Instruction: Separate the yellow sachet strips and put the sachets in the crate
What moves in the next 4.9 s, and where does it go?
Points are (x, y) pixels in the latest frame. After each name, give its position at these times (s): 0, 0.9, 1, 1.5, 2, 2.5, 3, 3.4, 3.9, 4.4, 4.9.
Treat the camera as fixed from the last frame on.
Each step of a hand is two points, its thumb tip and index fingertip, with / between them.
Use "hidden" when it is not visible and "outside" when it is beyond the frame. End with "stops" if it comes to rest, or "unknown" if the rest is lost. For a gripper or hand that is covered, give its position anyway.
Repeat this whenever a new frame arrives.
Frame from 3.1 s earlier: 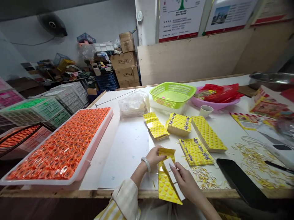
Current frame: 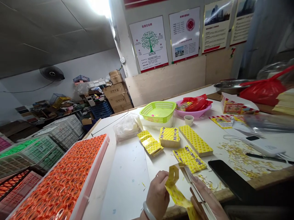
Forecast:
long yellow patterned strip: (177, 194) (177, 191) (176, 191) (176, 190) (170, 190) (167, 176) (171, 177) (172, 178) (173, 178) (168, 179) (176, 185)
slotted yellow card with white back: hidden (190, 196) (189, 197) (189, 193) (186, 191) (175, 176) (176, 173) (174, 172) (177, 173) (174, 175) (177, 174)
left hand: (171, 181)/(177, 186) (184, 197)/(183, 186) (183, 195)/(182, 185) (161, 180)/(175, 180) (175, 190)/(175, 184) (167, 183)/(161, 168) (173, 181)/(173, 184) (175, 181)/(175, 183) (175, 181)/(175, 184) (166, 174)/(162, 162) (172, 176)/(172, 177)

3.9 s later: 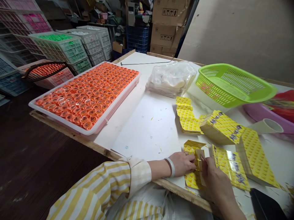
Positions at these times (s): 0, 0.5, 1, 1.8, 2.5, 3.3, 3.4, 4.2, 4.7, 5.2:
long yellow patterned strip: (193, 165) (191, 164) (193, 171) (192, 175) (194, 176) (194, 175) (195, 174) (193, 173) (197, 174) (197, 174)
slotted yellow card with white back: (201, 165) (198, 165) (202, 167) (199, 169) (201, 168) (203, 172) (203, 171) (202, 171) (201, 173) (200, 172)
left hand: (196, 170)/(190, 169) (192, 159)/(193, 145) (194, 163)/(191, 162) (192, 161)/(195, 157) (196, 165)/(195, 161) (194, 169)/(201, 159) (194, 169)/(202, 159) (200, 173)/(205, 157) (194, 173)/(197, 166) (196, 174)/(196, 172)
right hand: (201, 161)/(204, 166) (198, 162)/(202, 167) (202, 163)/(206, 169) (197, 163)/(203, 168) (200, 165)/(205, 175) (202, 182)/(207, 191) (204, 181)/(205, 191) (198, 183)/(197, 186) (207, 181)/(200, 173) (206, 179)/(199, 175)

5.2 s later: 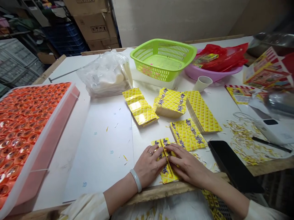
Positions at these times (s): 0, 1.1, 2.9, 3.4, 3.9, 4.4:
long yellow patterned strip: (165, 162) (166, 166) (223, 219) hidden hidden hidden
slotted yellow card with white back: (167, 158) (169, 162) (227, 219) hidden hidden hidden
long yellow patterned strip: (139, 106) (139, 106) (138, 108) (167, 154) (159, 162) (159, 164)
left hand: (165, 162)/(165, 159) (161, 162)/(171, 158) (139, 114)/(131, 119) (167, 169)/(150, 172) (149, 168)/(144, 173) (147, 171)/(145, 175)
right hand: (173, 163)/(167, 162) (176, 176)/(166, 155) (221, 219)/(218, 216) outside (202, 139)/(213, 139) (205, 136)/(200, 134)

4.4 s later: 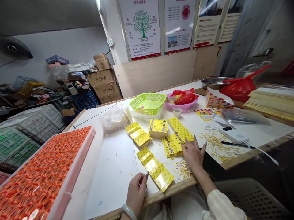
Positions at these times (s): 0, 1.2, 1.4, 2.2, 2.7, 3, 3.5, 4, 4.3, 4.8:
slotted yellow card with white back: (173, 144) (164, 172) (171, 179) (163, 165) (163, 167) (161, 169) (161, 167) (163, 164) stops
left hand: (147, 175)/(147, 183) (156, 186)/(157, 158) (155, 169)/(156, 157) (145, 155)/(137, 151) (152, 153)/(151, 150) (150, 154)/(149, 151) (149, 155)/(148, 156) (147, 148)/(150, 147) (157, 163)/(152, 153) (158, 164)/(157, 158)
right hand: (183, 145)/(182, 145) (168, 168)/(164, 156) (171, 165)/(167, 158) (159, 155)/(160, 157) (157, 157)/(159, 163) (157, 157)/(161, 164) (158, 157)/(162, 164) (160, 155)/(161, 161) stops

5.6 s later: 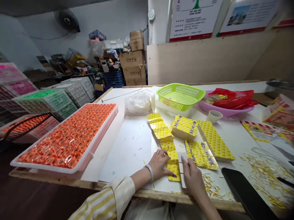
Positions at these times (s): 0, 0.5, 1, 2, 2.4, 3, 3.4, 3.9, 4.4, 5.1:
long yellow patterned strip: (171, 161) (177, 163) (177, 162) (174, 162) (175, 164) (178, 169) (178, 170) (178, 172) (177, 173) (175, 172)
slotted yellow card with white back: (184, 170) (185, 161) (183, 158) (184, 163) (183, 165) (184, 165) (184, 164) (184, 165) (183, 166) (180, 164)
left hand: (176, 175)/(172, 159) (178, 167)/(176, 169) (178, 167)/(176, 168) (170, 148)/(169, 140) (168, 150)/(168, 143) (176, 161)/(175, 162) (175, 161)/(176, 162) (176, 161)/(176, 164) (174, 161)/(177, 149) (173, 162)/(175, 146)
right hand: (183, 160)/(184, 166) (182, 155)/(186, 160) (180, 154)/(185, 158) (180, 159)/(185, 163) (181, 160)/(185, 165) (182, 159)/(186, 165) (181, 160)/(187, 166) (180, 159)/(185, 163) (179, 162)/(184, 164) (177, 165)/(183, 174)

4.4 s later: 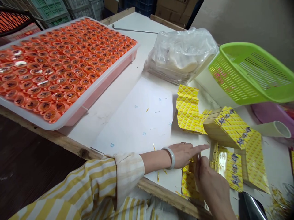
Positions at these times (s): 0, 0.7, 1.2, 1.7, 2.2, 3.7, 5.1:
long yellow patterned strip: (189, 174) (189, 175) (190, 173) (190, 173) (191, 177) (197, 179) (193, 180)
slotted yellow card with white back: (198, 168) (201, 171) (200, 170) (199, 169) (198, 178) (206, 180) (198, 178)
left hand: (190, 160)/(202, 150) (189, 161)/(204, 147) (186, 161)/(201, 149) (192, 162)/(200, 163) (190, 175)/(203, 167) (196, 185)/(209, 174) (190, 179)/(192, 174)
right hand: (194, 161)/(199, 166) (199, 172)/(198, 182) (198, 172)/(197, 181) (198, 172)/(195, 176) (196, 192)/(195, 195) (205, 193)/(209, 178) (204, 190)/(197, 183)

